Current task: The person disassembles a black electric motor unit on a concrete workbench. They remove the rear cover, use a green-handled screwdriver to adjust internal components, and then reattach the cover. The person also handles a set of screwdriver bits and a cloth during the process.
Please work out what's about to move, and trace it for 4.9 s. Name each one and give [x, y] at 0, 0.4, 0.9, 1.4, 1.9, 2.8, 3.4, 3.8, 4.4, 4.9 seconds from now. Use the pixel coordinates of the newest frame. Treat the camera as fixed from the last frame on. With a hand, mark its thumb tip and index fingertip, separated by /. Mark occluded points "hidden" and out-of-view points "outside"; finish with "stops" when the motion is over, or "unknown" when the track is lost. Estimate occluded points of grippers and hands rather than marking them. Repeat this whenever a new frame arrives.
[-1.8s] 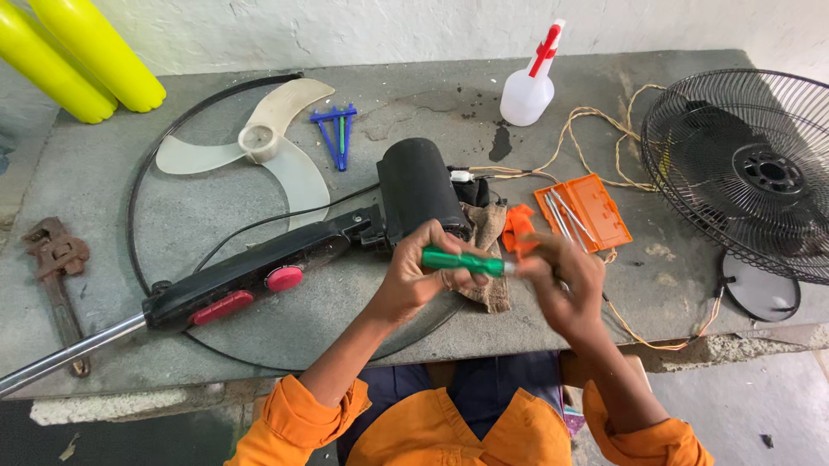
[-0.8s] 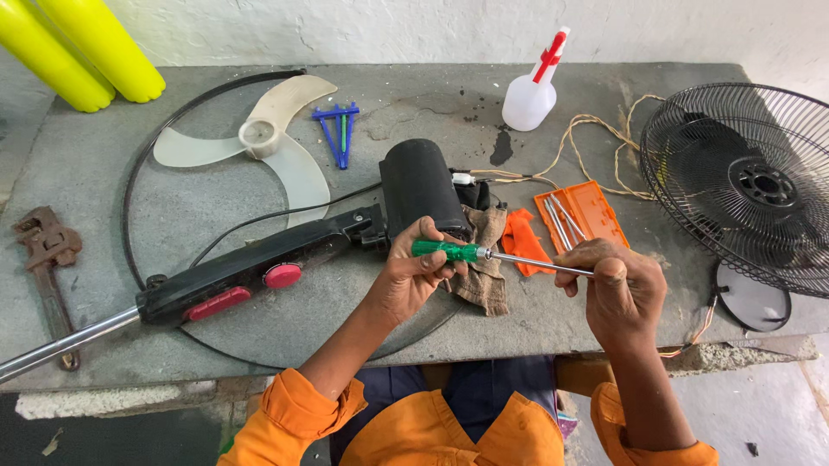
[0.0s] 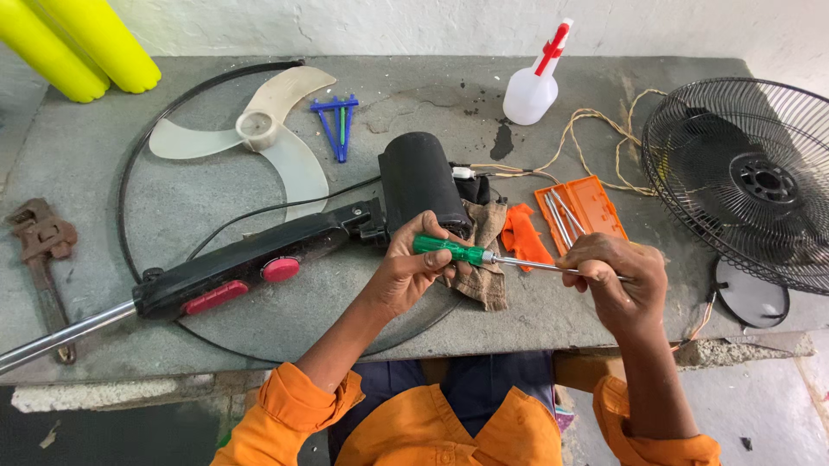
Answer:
green-handled screwdriver: [464, 254] [491, 261] [500, 264] [507, 271] [500, 268] [480, 261] [489, 272] [484, 268] [500, 276] [524, 313]
metal screwdriver bit: [552, 268] [574, 267] [576, 258] [577, 257] [577, 261] [525, 216] [527, 233] [524, 221] [536, 229] [515, 260]
left hand: [449, 252]/[435, 238] [467, 267]/[450, 252] [481, 280]/[464, 271] [480, 294]/[478, 291] [483, 292]/[480, 286] [492, 290]/[472, 264] [496, 302]/[483, 286] [498, 299]/[482, 284] [499, 299]/[505, 281] [384, 262]/[401, 183]
right hand: [584, 260]/[567, 265] [625, 230]/[592, 266] [608, 221]/[584, 256] [607, 218]/[586, 257] [610, 225]/[582, 263] [498, 258]/[506, 245] [518, 270]/[516, 220] [507, 268]/[498, 256] [519, 259]/[501, 262] [526, 320]/[523, 279]

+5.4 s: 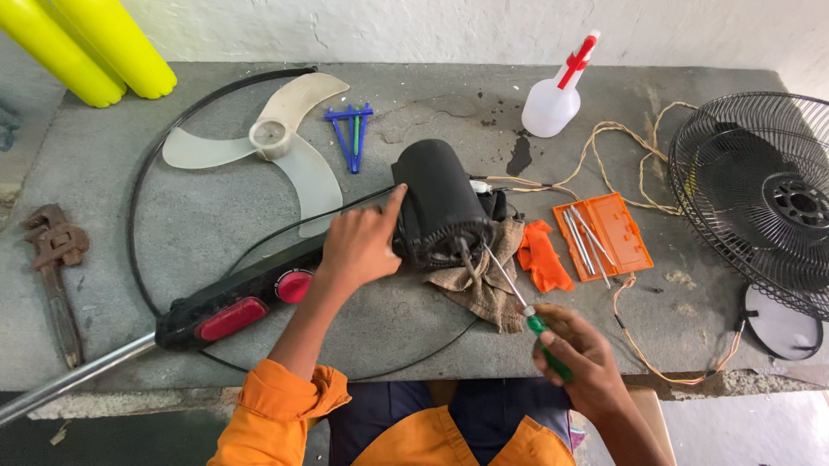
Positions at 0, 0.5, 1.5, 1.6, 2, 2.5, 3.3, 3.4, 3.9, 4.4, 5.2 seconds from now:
green-handled screwdriver: [538, 326] [546, 323] [551, 306] [549, 304] [548, 303] [548, 303] [480, 216] [479, 224] [485, 213] [486, 221] [484, 212]
metal screwdriver bit: [504, 273] [519, 277] [495, 302] [496, 300] [491, 298] [489, 301] hidden hidden hidden hidden hidden
black fan motor on its stand: [440, 203] [422, 159] [420, 162] [418, 161] [424, 169] [426, 172] [441, 193] stops
left hand: [385, 250]/[398, 180] [403, 224]/[394, 194] [411, 222]/[374, 186] [407, 222]/[376, 188] [416, 235]/[380, 194] [428, 231]/[370, 163] [433, 247]/[399, 170] stops
right hand: [548, 337]/[537, 311] [554, 338]/[546, 314] [570, 310]/[572, 286] [571, 310]/[572, 286] [570, 308]/[570, 287] [570, 305]/[571, 288] [445, 211]/[457, 200] [444, 215]/[454, 204] [442, 207]/[459, 198] [443, 211]/[459, 203] [443, 203]/[460, 195]

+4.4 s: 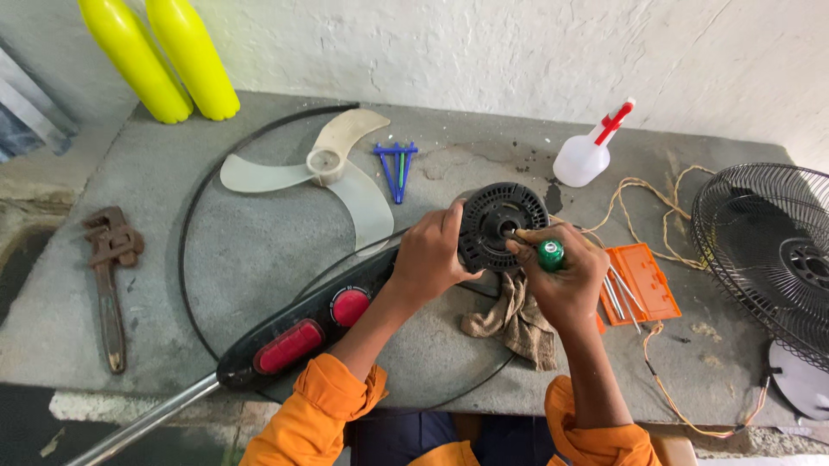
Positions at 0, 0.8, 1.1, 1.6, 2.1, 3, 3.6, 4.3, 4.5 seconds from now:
green-handled screwdriver: [551, 254] [548, 246] [548, 247] [546, 249] [591, 227] [610, 229] [609, 239] [604, 269] [599, 271]
right hand: [508, 241]/[525, 235] [509, 234]/[526, 228] [509, 233]/[525, 229] [507, 237]/[526, 234] [552, 228]/[556, 216] [605, 237]/[657, 219] [597, 244]/[642, 230] [595, 280]/[636, 270] [589, 279]/[632, 273]

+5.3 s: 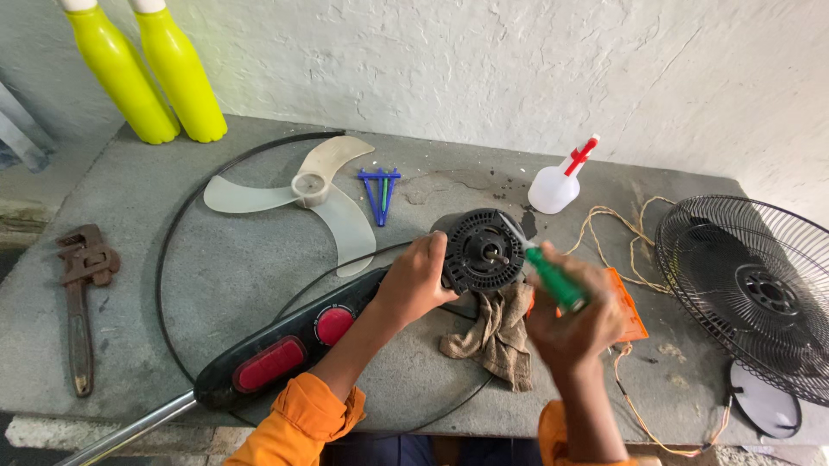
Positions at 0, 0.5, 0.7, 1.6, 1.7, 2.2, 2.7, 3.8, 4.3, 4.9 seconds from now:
green-handled screwdriver: [549, 273] [589, 219] [588, 204] [600, 181] [600, 176] [605, 167] [603, 151] [622, 150] [619, 276] [626, 307]
metal screwdriver bit: [513, 228] [527, 220] [524, 213] [536, 208] [535, 207] [537, 207] [538, 201] [558, 207] [553, 280] [554, 291]
left hand: [455, 293]/[443, 237] [457, 295]/[446, 240] [457, 295]/[447, 240] [458, 295]/[449, 240] [458, 295]/[449, 240] [459, 295]/[451, 241] [459, 296]/[452, 242] [439, 290]/[455, 261] [452, 282]/[456, 273] [451, 285]/[457, 273]
right hand: [534, 264]/[571, 265] [573, 212]/[610, 203] [574, 201]/[611, 191] [589, 178]/[624, 166] [592, 173]/[624, 163] [603, 160]/[624, 151] [603, 141]/[618, 115] [625, 139]/[642, 98] [625, 280]/[654, 246] [632, 318]/[664, 300]

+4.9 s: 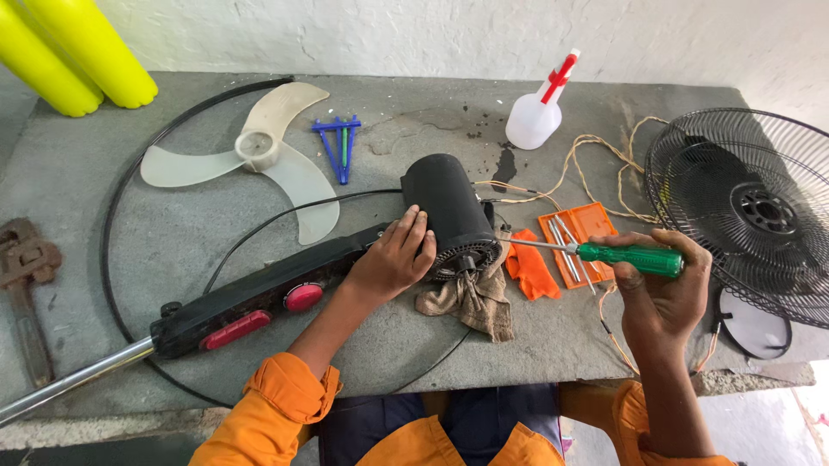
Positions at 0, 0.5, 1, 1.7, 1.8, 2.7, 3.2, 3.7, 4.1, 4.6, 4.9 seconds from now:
green-handled screwdriver: [609, 254] [607, 255] [611, 254] [615, 247] [612, 247] [594, 300] [585, 297] [599, 258] [597, 226] [588, 181] [571, 163]
metal screwdriver bit: [531, 243] [531, 245] [534, 244] [539, 241] [535, 242] [525, 257] [524, 257] [529, 245] [524, 239] [524, 218] [515, 213]
black fan motor on its stand: [449, 215] [450, 212] [451, 213] [452, 213] [447, 213] [448, 210] [443, 200] [438, 201] [438, 205] [437, 201] [442, 206]
left hand: [426, 245]/[429, 232] [424, 244]/[429, 232] [426, 245]/[430, 232] [417, 254]/[432, 231] [416, 255]/[431, 230] [477, 283]/[430, 243] [496, 256]/[481, 223] [483, 244]/[475, 219] [483, 252]/[470, 228] [485, 259]/[473, 224] [480, 252]/[470, 229]
right hand: [615, 265]/[650, 242] [617, 268]/[653, 237] [620, 269]/[654, 240] [624, 252]/[658, 236] [623, 250]/[657, 236] [593, 306]/[631, 301] [580, 307]/[619, 305] [600, 261]/[633, 254] [602, 221]/[628, 210] [594, 176]/[607, 155] [577, 154]/[584, 129]

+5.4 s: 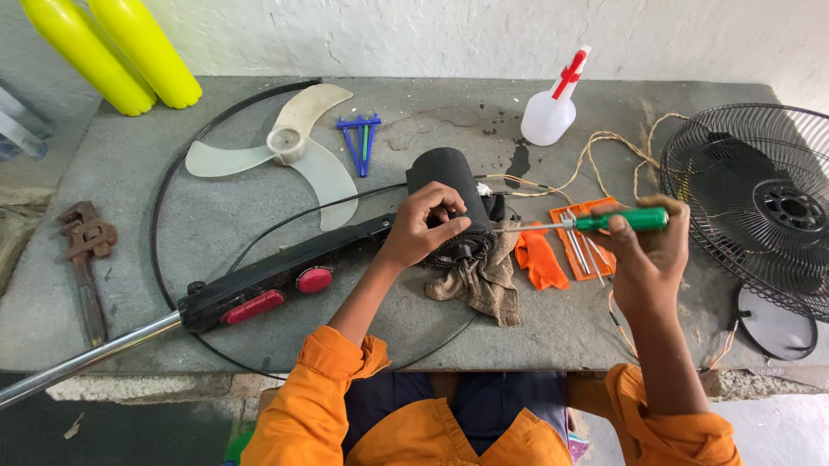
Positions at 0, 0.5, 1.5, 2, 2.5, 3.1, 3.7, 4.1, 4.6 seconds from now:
green-handled screwdriver: [604, 221] [593, 266] [554, 309] [546, 314] [584, 225] [574, 160] [587, 207] [582, 254] [580, 247]
metal screwdriver bit: [526, 228] [524, 245] [510, 256] [508, 258] [515, 230] [521, 206] [541, 248] [538, 290] [515, 241]
left hand: [467, 222]/[460, 214] [464, 218]/[458, 215] [464, 219]/[460, 220] [471, 231]/[458, 232] [469, 230]/[457, 230] [476, 235]/[476, 224] [494, 239]/[473, 218] [486, 233]/[470, 224] [468, 243]/[456, 225]
right hand: [616, 220]/[639, 205] [599, 274]/[636, 261] [546, 318]/[572, 322] [535, 307]/[550, 307] [581, 227]/[616, 205] [574, 158]/[579, 121] [593, 208]/[591, 176] [580, 259]/[582, 227] [581, 258]/[616, 229]

